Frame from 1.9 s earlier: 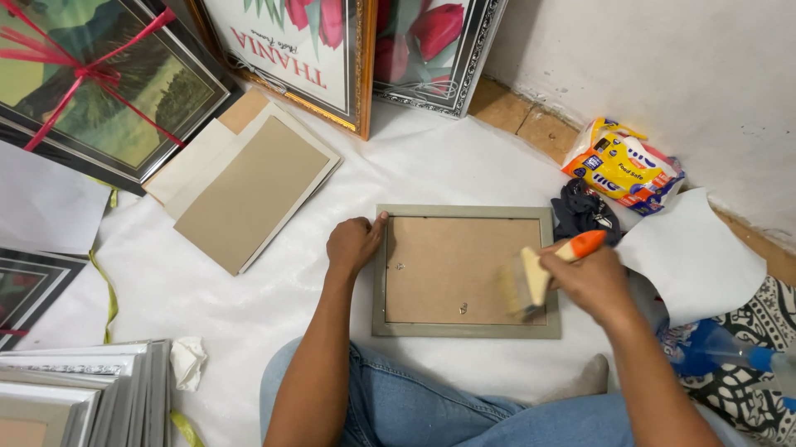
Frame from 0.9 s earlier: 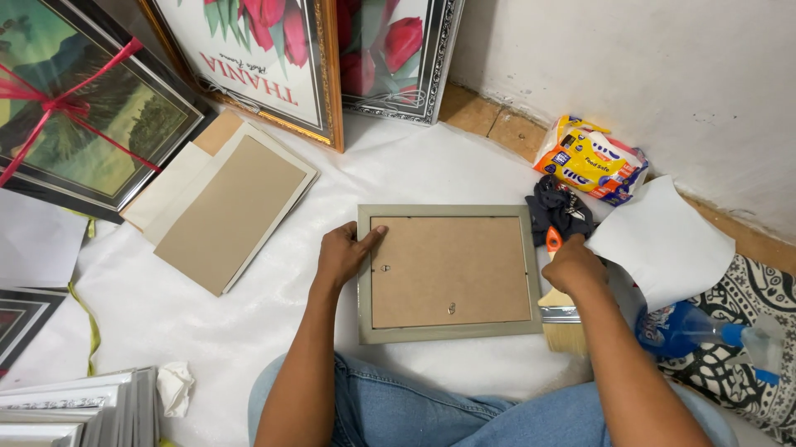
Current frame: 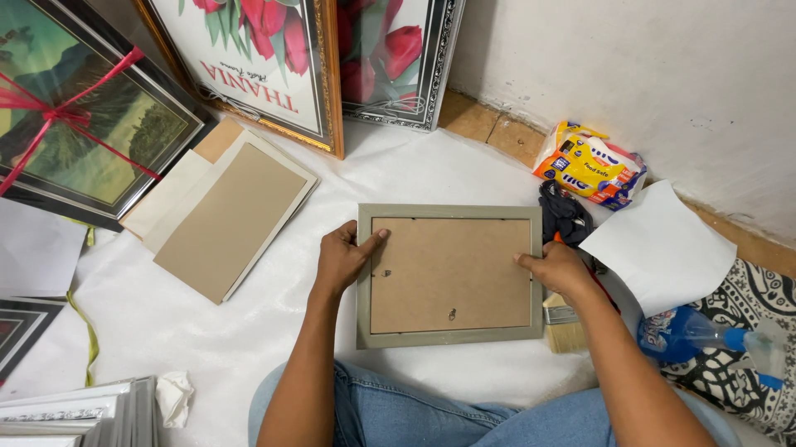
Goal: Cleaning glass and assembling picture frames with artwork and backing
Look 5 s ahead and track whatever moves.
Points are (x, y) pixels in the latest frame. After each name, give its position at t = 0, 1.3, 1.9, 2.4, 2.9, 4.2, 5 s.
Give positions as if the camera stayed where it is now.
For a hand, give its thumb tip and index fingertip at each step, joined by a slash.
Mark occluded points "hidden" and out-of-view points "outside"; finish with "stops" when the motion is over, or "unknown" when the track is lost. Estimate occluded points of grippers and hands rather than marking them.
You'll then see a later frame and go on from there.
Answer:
grey-green picture frame: (450, 274) (441, 249) (483, 204) (486, 108) (478, 98) (449, 82) (449, 82)
left hand: (389, 233)/(371, 248) (371, 220)/(352, 224) (349, 216)/(331, 202) (360, 208)/(339, 195) (370, 210)/(345, 196) (273, 258)/(238, 239) outside
right hand: (515, 258)/(542, 253) (481, 220)/(506, 170) (477, 193)/(481, 170) (475, 89)/(481, 63) (463, 62)/(473, 40) outside/(305, 409) outside

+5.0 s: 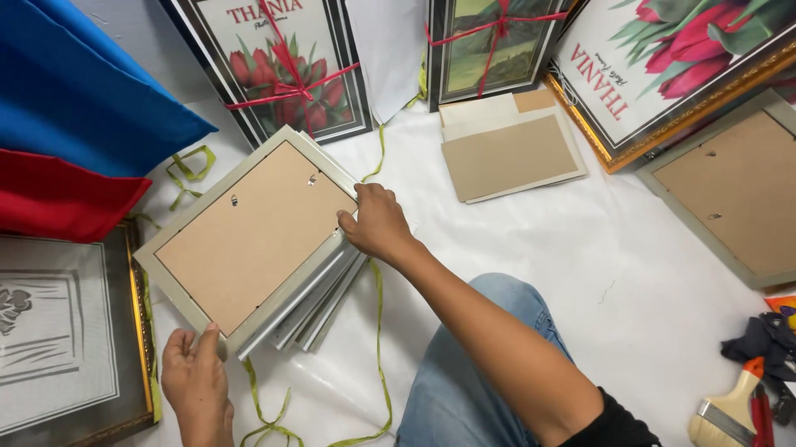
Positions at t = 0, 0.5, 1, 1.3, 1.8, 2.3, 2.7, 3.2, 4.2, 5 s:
paintbrush with orange-tipped handle: (731, 407) (731, 407) (731, 407) (731, 407) (731, 407) (731, 407) (731, 407) (731, 407) outside (659, 336)
grey-green picture frame: (255, 241) (252, 239) (400, 230) (652, 238) (667, 280) (667, 300) (675, 303) (672, 310) (684, 308) (690, 313)
brown backing board: (255, 241) (252, 239) (402, 231) (658, 240) (672, 281) (672, 301) (681, 304) (679, 312) stops
left hand: (209, 329)/(187, 332) (191, 313)/(182, 325) (329, 263)/(291, 265) (570, 246)/(518, 228) (615, 243)/(574, 242) (628, 265)/(579, 255) (616, 270)/(587, 242) (623, 252)/(590, 235) (605, 266)/(590, 256) (614, 292)/(583, 222)
right hand: (345, 215)/(361, 189) (344, 209)/(358, 198) (536, 263)/(540, 242) (748, 337)/(750, 324) (719, 360)/(725, 360) (708, 377)/(727, 379) (741, 375)/(754, 369) (781, 374)/(772, 370) outside (672, 345)/(672, 333)

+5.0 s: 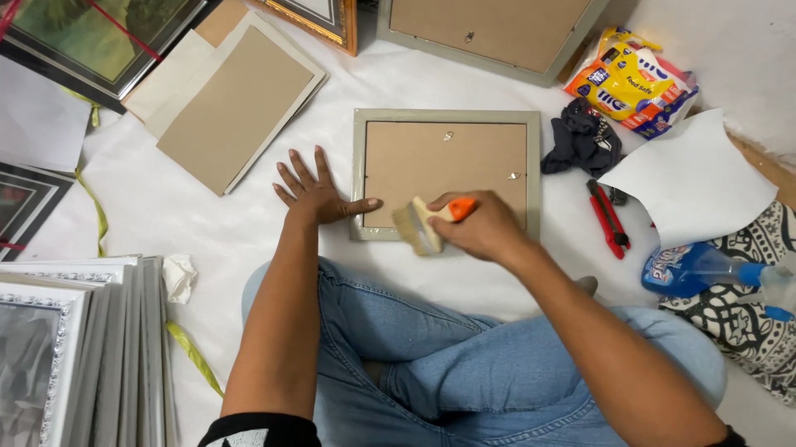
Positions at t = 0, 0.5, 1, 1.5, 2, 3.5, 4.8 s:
paintbrush with orange-tipped handle: (430, 221) (452, 218) (506, 214) (502, 214) (457, 214) (382, 121) (590, 242)
left hand: (380, 203)/(316, 149) (381, 201)/(316, 149) (375, 178)/(318, 144) (358, 140)/(335, 128) (357, 143)/(341, 149) (334, 133)/(335, 154) (352, 140)/(340, 152)
right hand: (438, 226)/(438, 210) (461, 221)/(459, 205) (513, 213)/(517, 197) (512, 213)/(513, 193) (471, 217)/(466, 204) (400, 120)/(399, 106) (572, 200)/(583, 202)

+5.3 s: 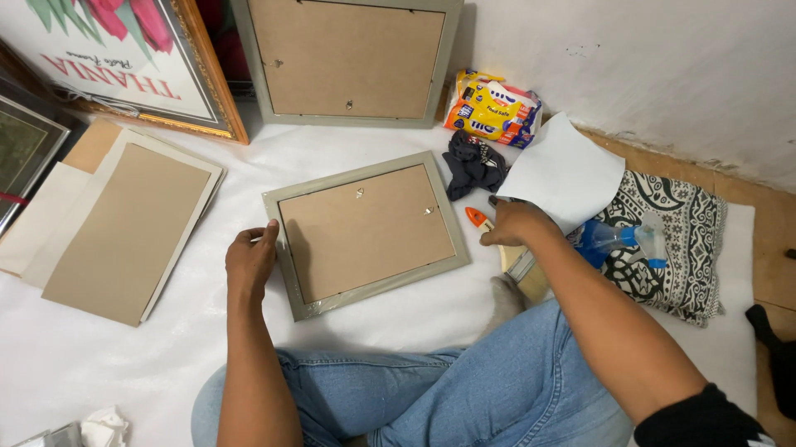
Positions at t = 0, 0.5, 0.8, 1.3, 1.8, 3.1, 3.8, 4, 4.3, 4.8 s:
red utility knife: (505, 214) (505, 214) (505, 214) (507, 206) (446, 180) (291, 249) (278, 298) (281, 324) (278, 314) (374, 283)
left hand: (274, 225)/(264, 237) (278, 226)/(265, 236) (278, 227)/(264, 237) (278, 227)/(263, 237) (280, 229)/(263, 238) (262, 228)/(261, 237) (267, 228)/(263, 235) (278, 237)/(265, 238) (301, 260)/(274, 242) (303, 263)/(273, 240)
right hand: (483, 235)/(503, 215) (509, 221)/(526, 202) (517, 225)/(524, 214) (518, 214)/(519, 205) (456, 194)/(451, 173) (327, 250)/(320, 227) (317, 299)/(314, 276) (325, 320)/(316, 302) (338, 295)/(316, 296) (423, 265)/(403, 273)

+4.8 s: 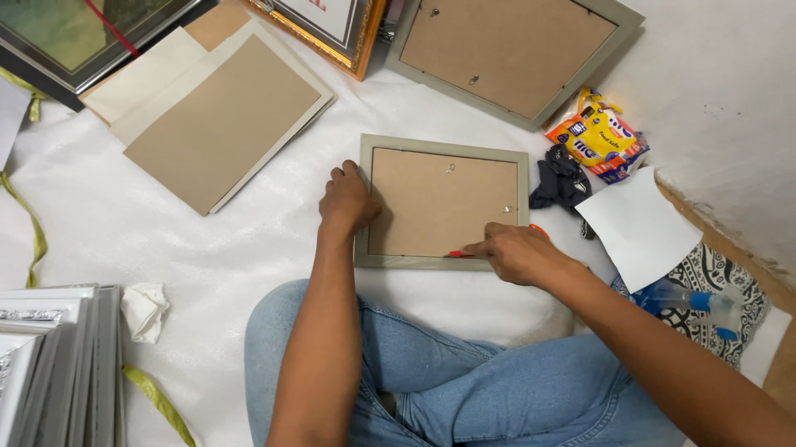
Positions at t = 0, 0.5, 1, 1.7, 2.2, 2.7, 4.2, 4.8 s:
grey-green picture frame: (443, 204) (451, 202) (449, 195) (461, 193) (488, 192) (532, 195) (650, 214) (650, 214)
red utility knife: (464, 253) (517, 238) (398, 147) (532, 159) (530, 223) (536, 212) (531, 208) (544, 199)
left hand: (376, 209)/(353, 177) (377, 203)/(351, 163) (383, 202)/(376, 161) (379, 200)/(376, 161) (370, 195)/(357, 156) (373, 192)/(353, 157) (407, 239)/(371, 158) (415, 227)/(374, 157)
right hand: (495, 254)/(468, 255) (547, 239)/(519, 234) (434, 155)/(407, 149) (559, 163)/(535, 159) (548, 237)/(540, 226) (539, 218)/(536, 218) (518, 208)/(530, 224) (522, 204)/(535, 218)

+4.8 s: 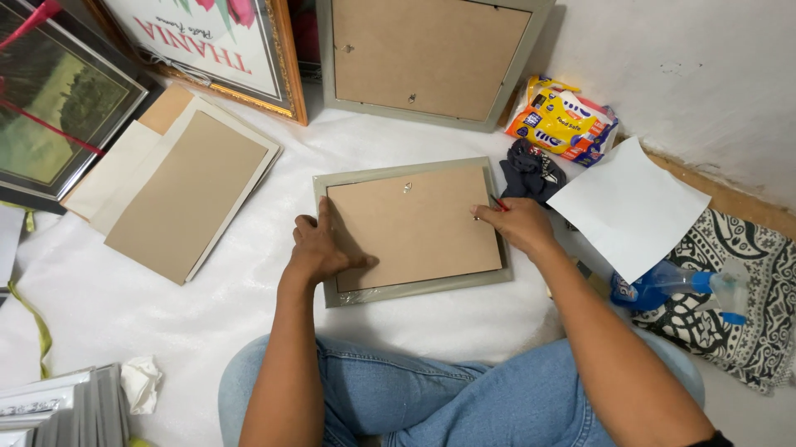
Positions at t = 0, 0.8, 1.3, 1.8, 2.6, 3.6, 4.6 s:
brown backing board: (413, 228) (418, 205) (266, 196) (213, 237) stops
red utility knife: (501, 205) (525, 219) (526, 226) (524, 218) (476, 218) (498, 236) (479, 249)
clear plastic film: hidden hidden (399, 242) (399, 242) (399, 242) (417, 270) (417, 315)
left hand: (373, 262)/(324, 201) (331, 217)/(336, 210) (180, 228)/(185, 228) (158, 287)/(162, 292) (350, 230)/(336, 205) (387, 293)/(390, 303) (370, 259)/(346, 232)
right hand: (479, 216)/(496, 226) (493, 197)/(496, 195) (502, 179)/(493, 187) (496, 186)/(495, 191) (468, 225)/(477, 196) (473, 220)/(468, 205) (477, 268)/(483, 270)

